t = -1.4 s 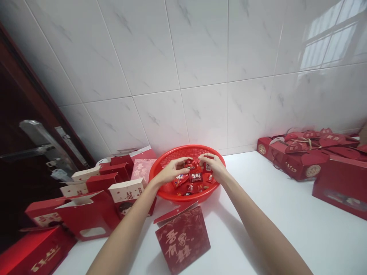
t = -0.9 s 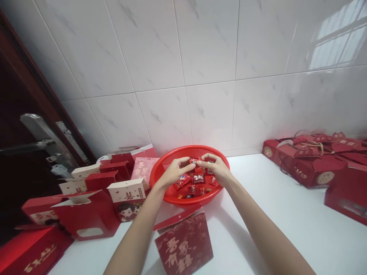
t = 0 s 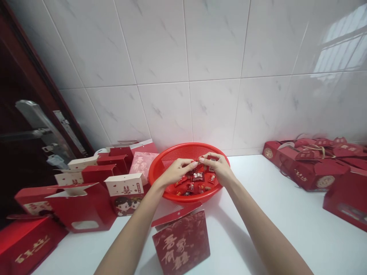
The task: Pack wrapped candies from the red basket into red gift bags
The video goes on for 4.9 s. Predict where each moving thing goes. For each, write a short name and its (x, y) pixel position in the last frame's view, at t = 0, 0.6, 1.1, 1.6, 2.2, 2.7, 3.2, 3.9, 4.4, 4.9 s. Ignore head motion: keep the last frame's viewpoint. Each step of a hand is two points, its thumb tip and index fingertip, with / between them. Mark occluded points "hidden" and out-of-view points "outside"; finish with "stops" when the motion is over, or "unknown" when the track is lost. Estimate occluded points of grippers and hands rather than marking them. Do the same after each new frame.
handful of red wrapped candies: (203, 162) (204, 164) (205, 165) (207, 166) (213, 165) (212, 160) stops
left hand: (200, 163)/(191, 172) (200, 161)/(192, 173) (200, 163)/(190, 172) (200, 163)/(191, 172) (193, 170)/(181, 176) (195, 188)/(199, 180) (201, 185)/(207, 181) (198, 171)/(200, 167) (196, 173)/(201, 167) (198, 171)/(202, 164)
right hand: (198, 158)/(202, 160) (200, 156)/(203, 159) (198, 158)/(201, 161) (199, 157)/(201, 160) (207, 156)/(210, 153) (206, 157)/(209, 154) (207, 155)/(211, 152) (209, 156)/(212, 150) stops

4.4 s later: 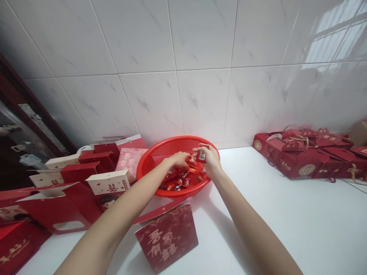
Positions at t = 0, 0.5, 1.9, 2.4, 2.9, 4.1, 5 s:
left hand: (187, 168)/(192, 161) (189, 165)/(193, 158) (195, 152)/(195, 157) (196, 139)/(194, 145) (198, 141)/(192, 152) (184, 184)/(191, 174) (186, 160)/(192, 157)

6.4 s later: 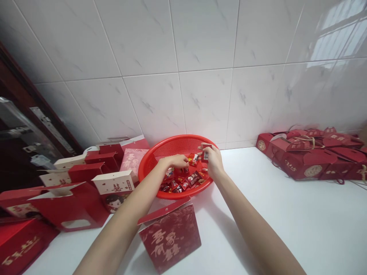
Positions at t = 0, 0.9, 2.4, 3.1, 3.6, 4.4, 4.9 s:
right hand: (204, 150)/(203, 145) (204, 151)/(203, 144) (195, 153)/(200, 146) (199, 152)/(200, 144) (196, 150)/(200, 147) (202, 152)/(201, 145) (201, 151)/(200, 144)

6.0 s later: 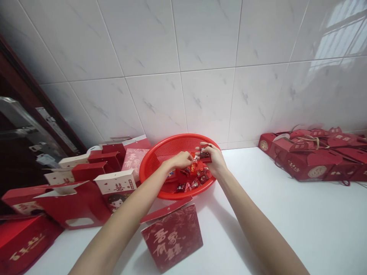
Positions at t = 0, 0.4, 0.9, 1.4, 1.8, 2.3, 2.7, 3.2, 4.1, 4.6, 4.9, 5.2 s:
left hand: (188, 165)/(189, 168) (192, 175)/(197, 173) (197, 167)/(195, 166) (199, 149)/(196, 150) (197, 159)/(191, 162) (192, 193)/(194, 189) (197, 160)/(197, 164) (195, 164)/(197, 167) (189, 165)/(197, 165) (189, 166)/(196, 167) (199, 185)/(203, 183) (197, 186)/(203, 187)

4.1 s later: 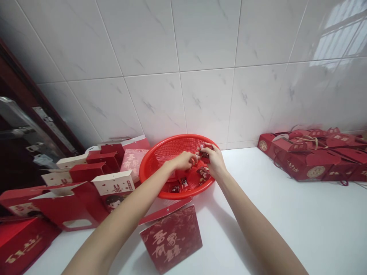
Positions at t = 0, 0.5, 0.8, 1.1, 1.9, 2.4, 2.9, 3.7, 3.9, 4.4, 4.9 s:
left hand: (188, 166)/(197, 165) (188, 166)/(196, 167) (198, 186)/(203, 184) (197, 187)/(202, 187) (191, 169)/(199, 160) (197, 167)/(193, 169) (201, 153)/(196, 158) (199, 147)/(197, 150) (199, 149)/(198, 150) (198, 149)/(196, 152) (201, 144)/(201, 147)

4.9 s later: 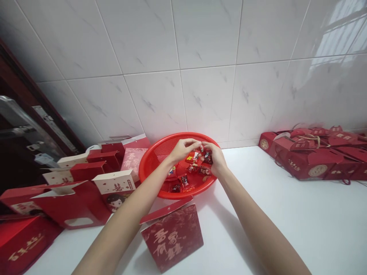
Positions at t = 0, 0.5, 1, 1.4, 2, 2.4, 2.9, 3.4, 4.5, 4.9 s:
handful of red wrapped candies: (206, 154) (205, 155) (203, 157) (204, 158) (199, 152) (200, 153) (203, 150) stops
left hand: (201, 143)/(201, 146) (201, 144)/(199, 147) (199, 148)/(201, 148) (207, 157)/(205, 155) (200, 141)/(197, 150) (194, 148)/(201, 145) (200, 148)/(199, 145) (194, 159)/(187, 161) (194, 164)/(197, 164) (195, 159)/(196, 158)
right hand: (203, 146)/(203, 143) (204, 144)/(199, 144) (200, 141)/(197, 147) (200, 139)/(197, 147) (192, 152)/(195, 148) (196, 148)/(197, 147) (196, 146)/(201, 145) stops

